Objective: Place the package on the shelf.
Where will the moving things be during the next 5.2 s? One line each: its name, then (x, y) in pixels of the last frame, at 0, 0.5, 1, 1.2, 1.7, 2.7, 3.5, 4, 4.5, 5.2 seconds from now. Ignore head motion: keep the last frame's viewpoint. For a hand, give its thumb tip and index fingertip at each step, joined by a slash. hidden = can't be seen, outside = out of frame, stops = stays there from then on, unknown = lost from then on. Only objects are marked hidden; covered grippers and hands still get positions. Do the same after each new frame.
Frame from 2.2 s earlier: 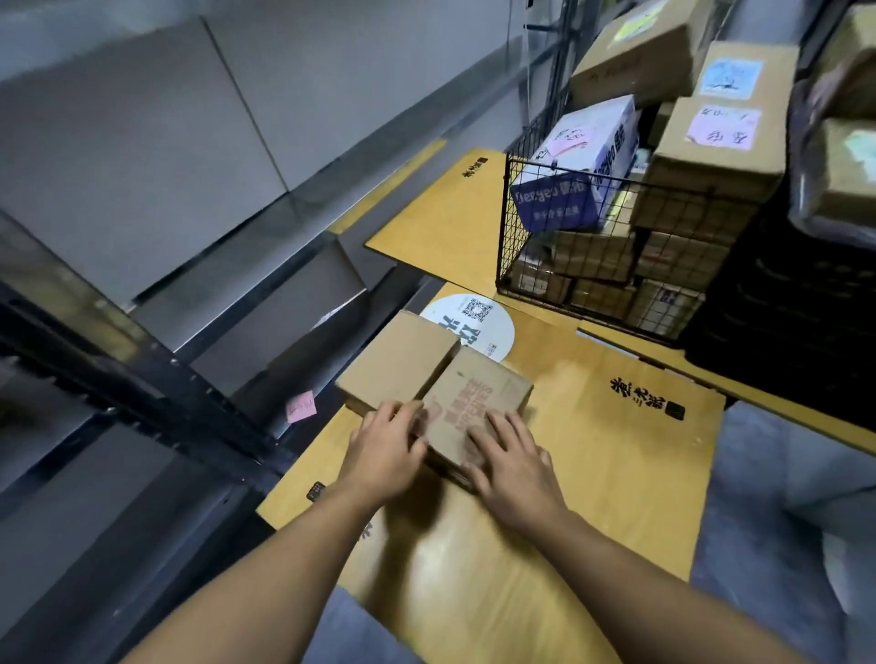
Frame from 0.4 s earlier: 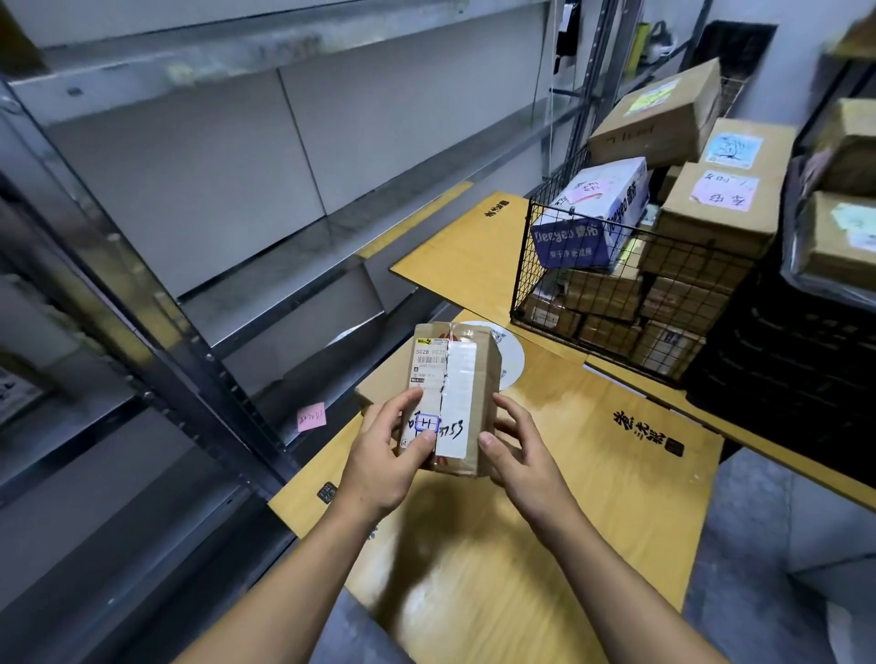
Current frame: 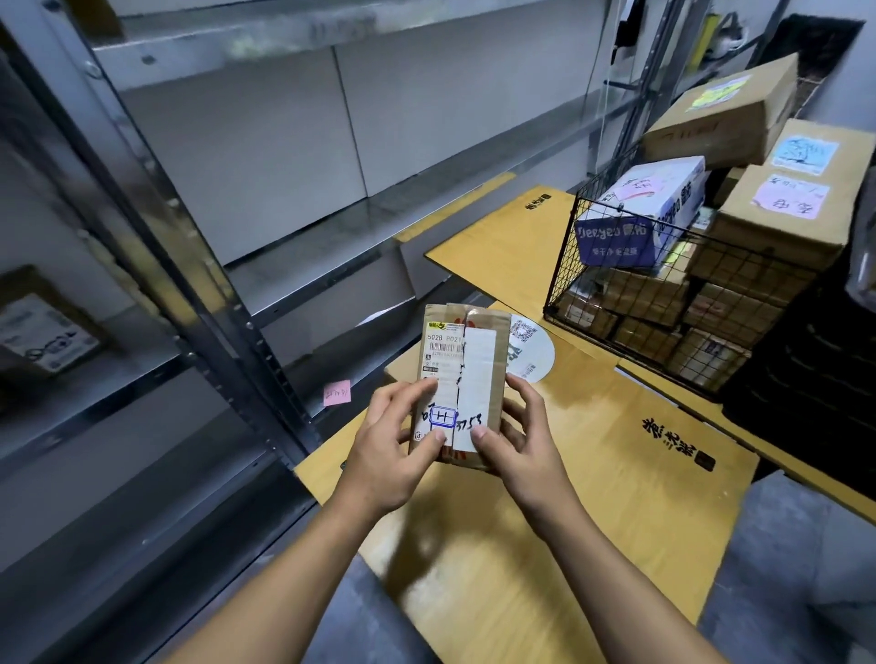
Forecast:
small taped cardboard box with red print and white-yellow label: (461, 385) (244, 438) hidden hidden hidden hidden hidden hidden hidden hidden
left hand: (440, 429)/(433, 379) (257, 494)/(239, 428) outside unknown
right hand: (472, 431)/(500, 378) (297, 464)/(324, 397) outside unknown

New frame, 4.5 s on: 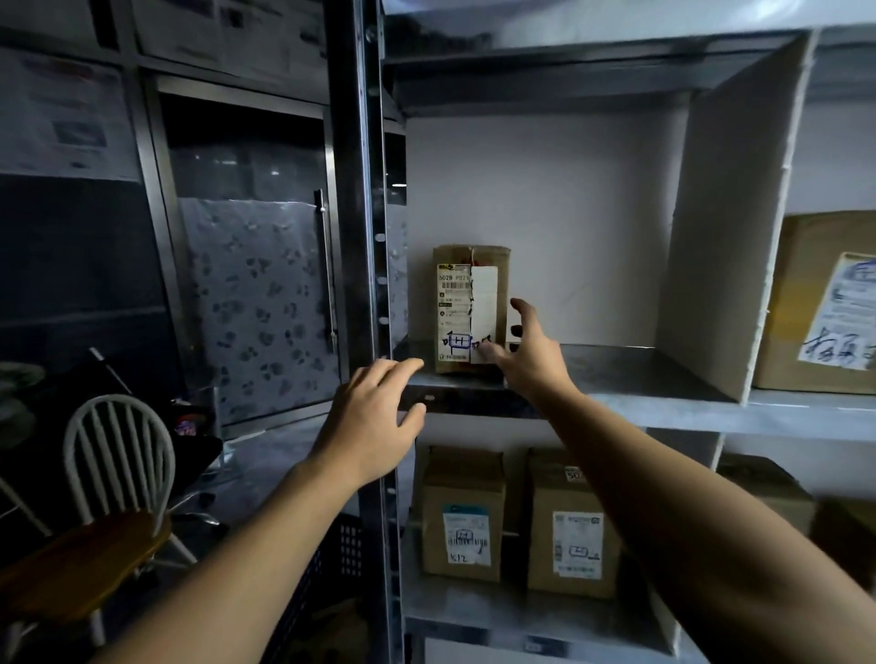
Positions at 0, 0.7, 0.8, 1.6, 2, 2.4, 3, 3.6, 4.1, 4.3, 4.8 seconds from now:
small taped cardboard box with red print and white-yellow label: (471, 309) (523, 316) stops
left hand: (421, 399)/(419, 355) (771, 519)/(764, 465) outside unknown
right hand: (484, 341)/(514, 297) outside outside unknown

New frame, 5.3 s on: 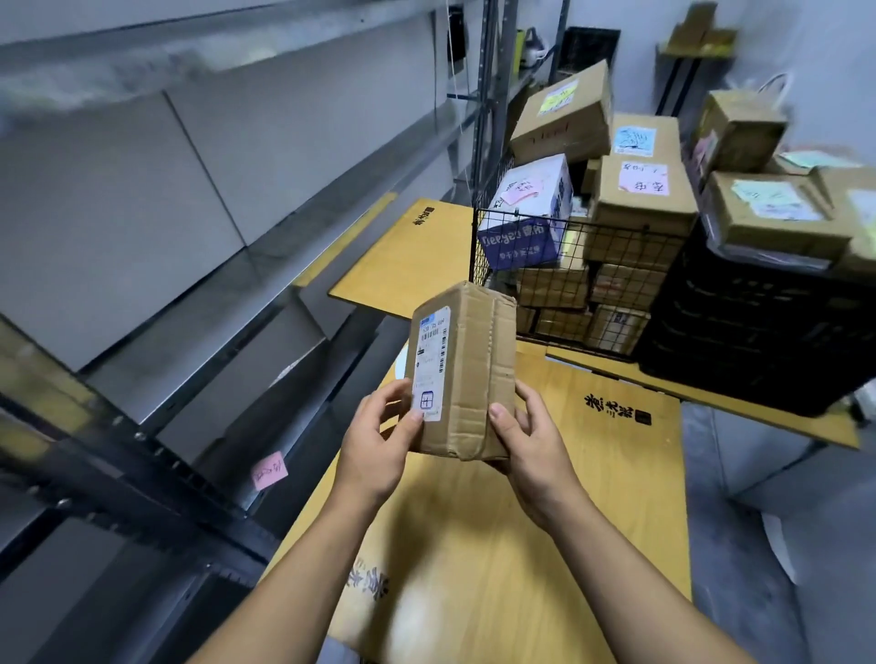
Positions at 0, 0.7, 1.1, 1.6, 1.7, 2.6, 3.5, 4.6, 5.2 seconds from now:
plain cardboard box with white-blue label: (460, 371) (249, 489) outside hidden hidden hidden hidden hidden hidden
left hand: (418, 413)/(411, 383) (224, 574)/(187, 528) outside unknown
right hand: (489, 407)/(495, 377) (301, 527)/(306, 459) outside unknown

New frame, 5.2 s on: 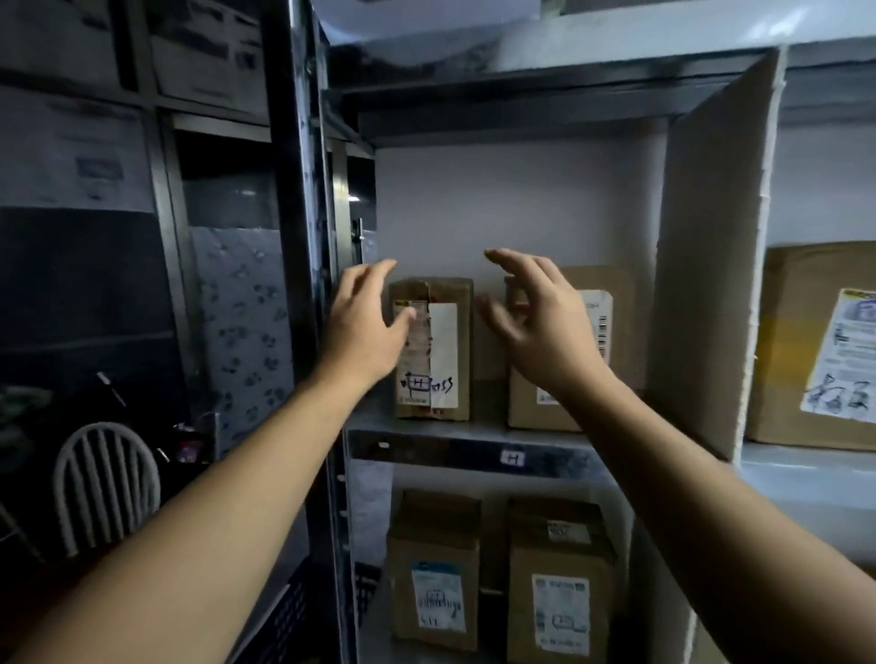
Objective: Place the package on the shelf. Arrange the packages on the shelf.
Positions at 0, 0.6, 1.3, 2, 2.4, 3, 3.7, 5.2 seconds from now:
left hand: (412, 304)/(393, 254) (414, 301)/(411, 271) (420, 305)/(409, 263) (433, 280)/(423, 238) (554, 292)/(549, 234) (558, 304)/(559, 250) (536, 328)/(529, 277) (827, 291)/(816, 227)
right hand: (480, 296)/(488, 248) (451, 290)/(450, 271) (446, 312)/(451, 273) (500, 306)/(504, 268) (597, 310)/(606, 252) (613, 321)/(609, 262) (619, 347)/(623, 286) outside

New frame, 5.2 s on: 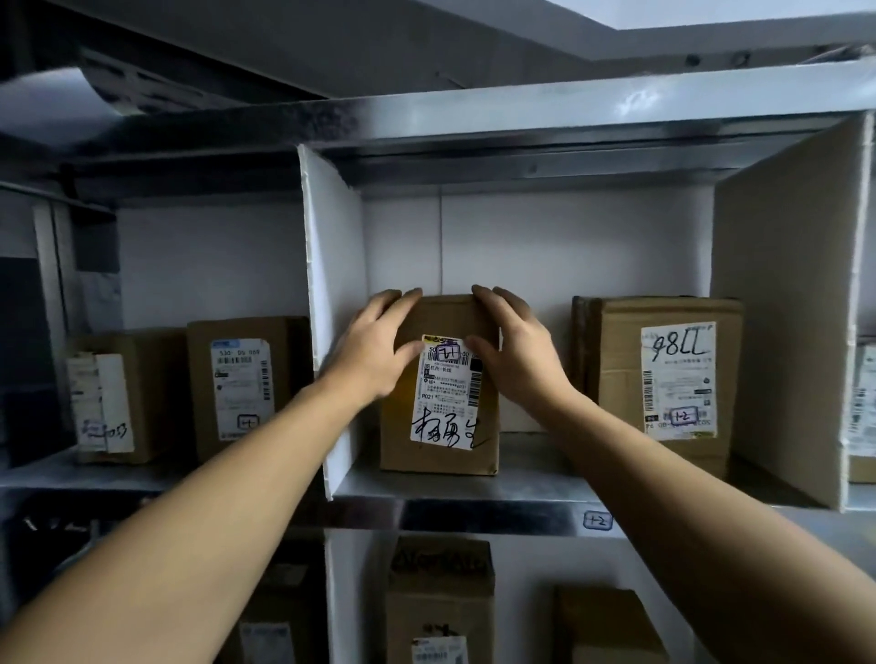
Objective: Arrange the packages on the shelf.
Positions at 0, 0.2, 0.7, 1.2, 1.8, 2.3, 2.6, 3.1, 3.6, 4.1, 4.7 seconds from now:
cardboard box with handwritten 7786 on label: (660, 383) (660, 383) (660, 383) (660, 383) (638, 390) (629, 388) (624, 387) (639, 386) (665, 383) stops
left hand: (422, 337)/(414, 283) (423, 337)/(414, 285) (422, 338)/(414, 285) (460, 346)/(458, 289) (644, 320)/(641, 265) (638, 326)/(636, 283) (634, 329)/(631, 288) (645, 332)/(626, 284) (680, 387)/(667, 324) outside outside
right hand: (472, 338)/(480, 285) (470, 339)/(476, 288) (463, 337)/(474, 284) (539, 345)/(547, 303) (704, 333)/(710, 284) (705, 333)/(699, 292) (695, 335)/(694, 292) (708, 340)/(714, 284) (789, 416)/(776, 360) outside outside

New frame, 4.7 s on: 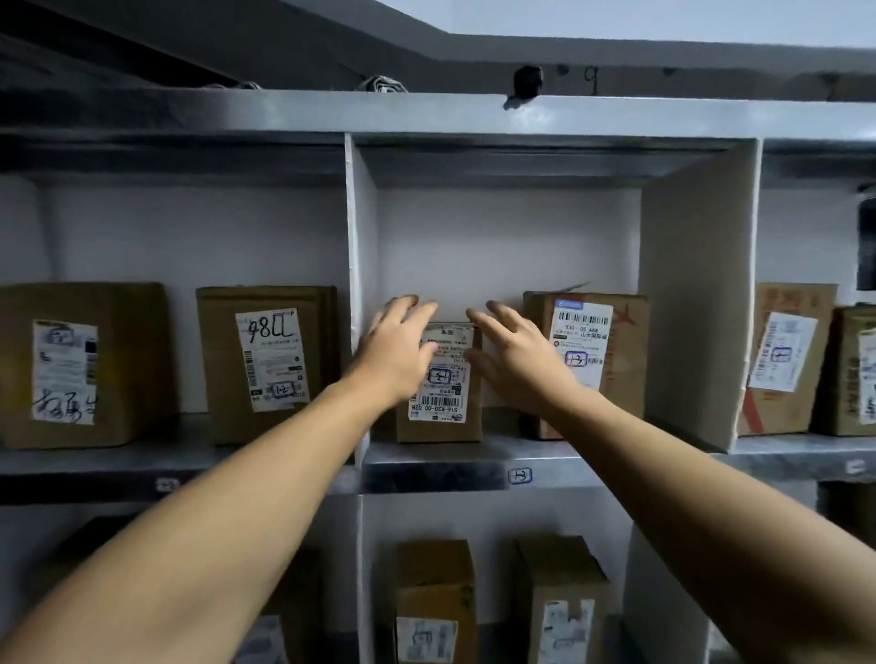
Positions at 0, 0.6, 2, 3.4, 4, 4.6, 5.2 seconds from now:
cardboard box with red tape and blue-cornered label: (589, 361) (589, 361) (589, 361) (586, 368) (584, 366) (591, 364) (631, 363)
left hand: (432, 336)/(430, 294) (430, 350)/(422, 313) (439, 356)/(434, 307) (580, 326)/(573, 283) (574, 322)/(568, 283) (584, 328)/(568, 284) (620, 337)/(602, 288)
right hand: (467, 352)/(472, 307) (462, 353)/(462, 320) (507, 369)/(510, 327) (620, 330)/(620, 293) (615, 333)/(615, 292) (618, 335)/(621, 292) (674, 358)/(674, 307)

